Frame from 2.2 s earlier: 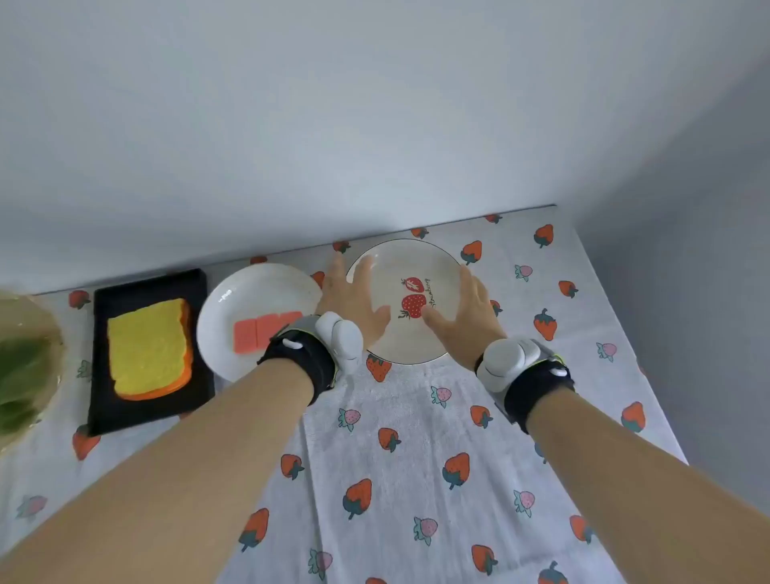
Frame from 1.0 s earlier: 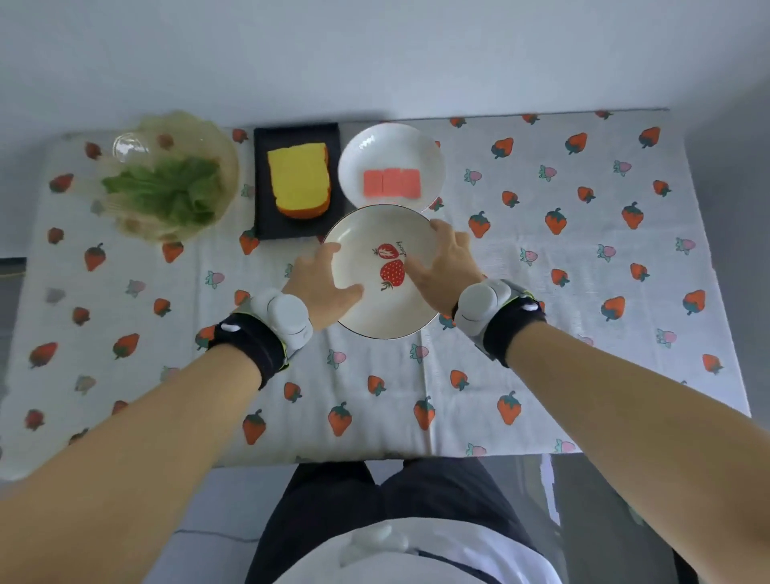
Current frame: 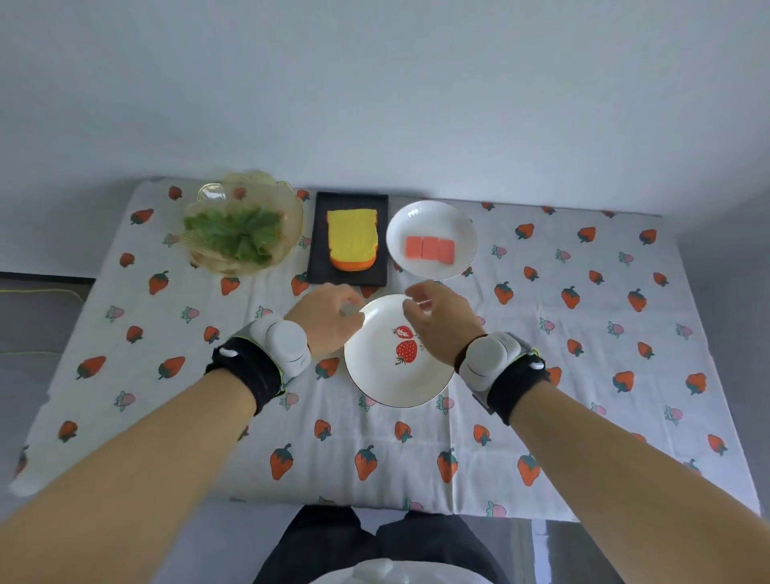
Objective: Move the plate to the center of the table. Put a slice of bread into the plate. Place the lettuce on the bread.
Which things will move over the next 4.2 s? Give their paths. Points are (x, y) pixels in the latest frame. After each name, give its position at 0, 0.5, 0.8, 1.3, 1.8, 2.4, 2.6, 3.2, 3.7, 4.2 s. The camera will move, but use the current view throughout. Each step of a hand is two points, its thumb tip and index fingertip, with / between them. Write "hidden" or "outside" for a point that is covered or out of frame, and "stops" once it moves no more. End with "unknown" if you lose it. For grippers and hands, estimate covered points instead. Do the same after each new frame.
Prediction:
yellow bread slice: (353, 236) (353, 236) (353, 236) (353, 236) (373, 260) (402, 346) (402, 347) (400, 355) stops
left hand: (362, 312)/(363, 303) (307, 253)/(307, 231) (339, 241)/(320, 203) (353, 261)/(341, 217) (369, 270)/(341, 221) (392, 355)/(386, 311) (389, 363)/(381, 313) (385, 342)/(382, 309) (292, 278)/(304, 272) (217, 260)/(226, 245)
right hand: (408, 301)/(407, 291) (354, 247)/(351, 255) (357, 236)/(363, 218) (360, 238)/(363, 214) (380, 259)/(399, 213) (411, 343)/(416, 307) (411, 356)/(410, 324) (414, 323)/(409, 312) (309, 262)/(315, 286) (250, 246)/(257, 239)

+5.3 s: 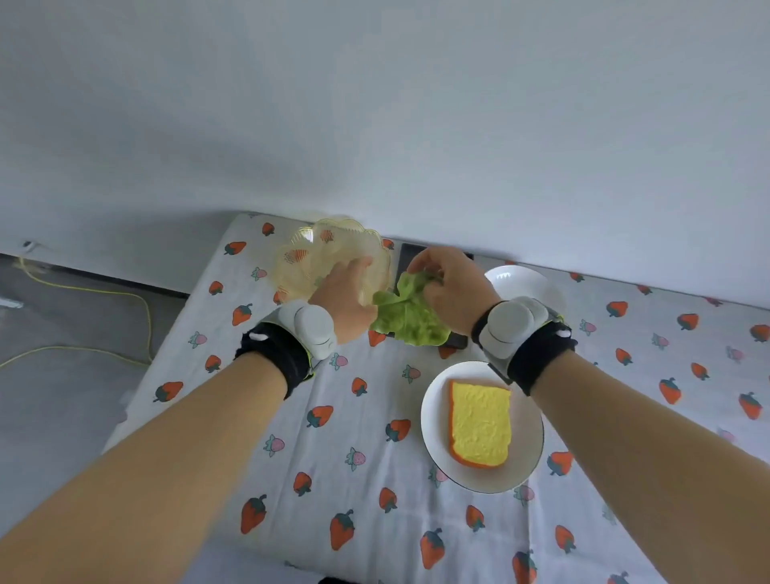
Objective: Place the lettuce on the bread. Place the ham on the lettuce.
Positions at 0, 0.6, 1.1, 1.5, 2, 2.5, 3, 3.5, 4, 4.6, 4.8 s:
green lettuce leaf: (409, 312) (563, 344) (560, 296) (578, 340) (549, 329) (529, 389) (492, 425) stops
left hand: (373, 305)/(373, 258) (559, 321)/(543, 313) (553, 290)/(551, 267) (626, 306)/(594, 334) (548, 321)/(512, 292) (509, 402)/(512, 397) (473, 426)/(476, 418) (472, 426)/(473, 406) (483, 410)/(483, 401) (516, 328)/(521, 322) (514, 314)/(526, 312)
right hand: (437, 288)/(410, 276) (624, 288)/(605, 256) (592, 313)/(592, 294) (607, 307)/(589, 289) (592, 290)/(560, 290) (549, 390)/(541, 356) (516, 432)/(505, 413) (512, 430)/(504, 404) (533, 399)/(520, 389) (547, 333)/(542, 338) (557, 322)/(552, 317)

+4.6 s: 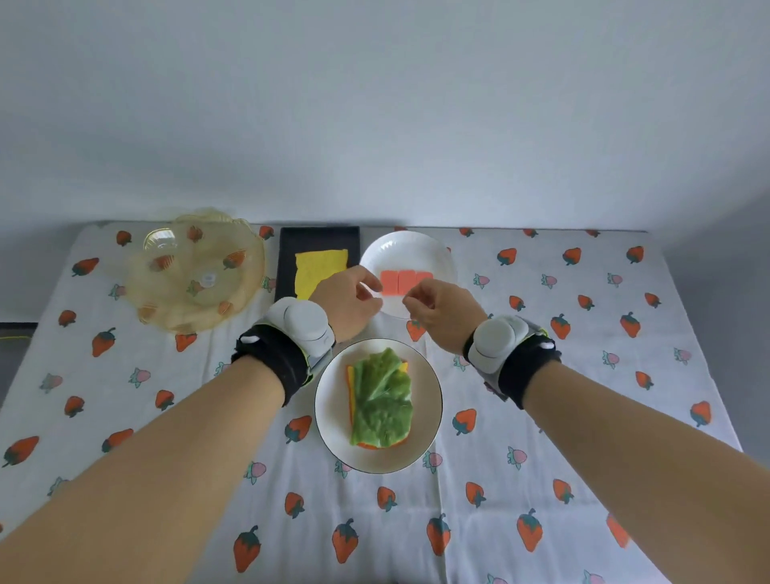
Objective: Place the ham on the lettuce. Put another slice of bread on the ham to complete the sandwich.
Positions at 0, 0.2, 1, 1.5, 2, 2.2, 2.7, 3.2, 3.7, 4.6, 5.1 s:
yellow bread slice: (319, 276) (319, 276) (319, 276) (319, 276) (319, 276) (319, 276) (319, 276) (319, 276) (319, 279) (368, 325) (380, 396)
pink ham slice: (425, 279) (425, 279) (427, 295) (377, 379) (381, 396) (380, 400) (381, 396) (381, 396) (381, 396) (381, 396) hidden
left hand: (376, 299)/(380, 293) (381, 284)/(394, 279) (395, 308)/(399, 289) (359, 381)/(365, 370) (358, 433)/(367, 404) (362, 434)/(362, 393) (346, 364)/(359, 344) (283, 296)/(290, 277) (309, 290)/(292, 254) (352, 333)/(307, 290) (360, 410)/(367, 374)
right hand: (408, 298)/(407, 304) (427, 283)/(424, 279) (423, 304)/(429, 275) (375, 399)/(371, 361) (383, 407)/(371, 384) (384, 409)/(369, 386) (360, 364)/(363, 329) (328, 277)/(340, 297) (313, 281)/(325, 254) (380, 316)/(379, 282) (394, 390)/(392, 365)

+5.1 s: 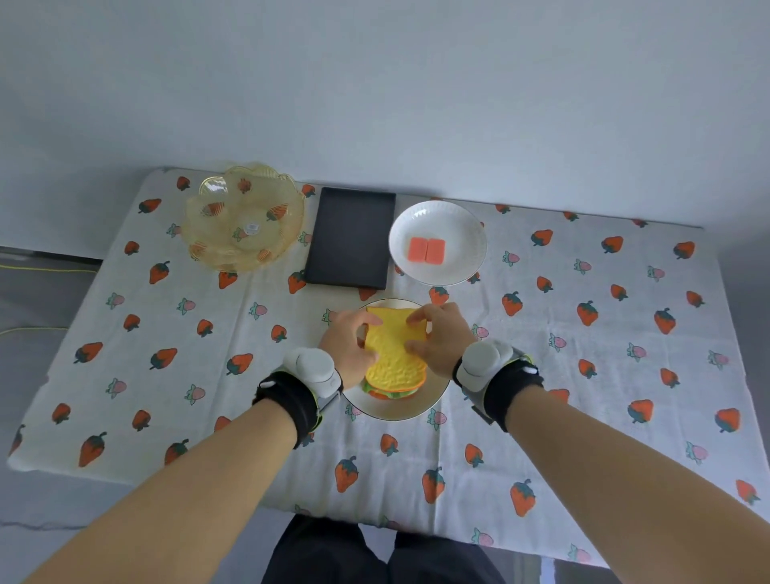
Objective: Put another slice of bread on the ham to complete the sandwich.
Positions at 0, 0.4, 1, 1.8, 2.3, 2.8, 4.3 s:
white plate with strawberry print: (392, 360) (392, 360) (392, 360) (392, 360) (392, 360) (390, 359) (552, 263)
yellow bread slice: (395, 349) (392, 355) (394, 358) (387, 358) (388, 355) (388, 353) (559, 252)
left hand: (373, 356)/(384, 325) (367, 362)/(378, 337) (373, 357)/(391, 328) (370, 367)/(380, 348) (370, 345)/(373, 326) (366, 338)/(337, 311) (534, 238)/(513, 223)
right hand: (408, 344)/(409, 323) (407, 351)/(407, 333) (401, 355)/(394, 333) (401, 366)/(394, 332) (405, 318)/(408, 315) (413, 331)/(451, 327) (588, 249)/(608, 249)

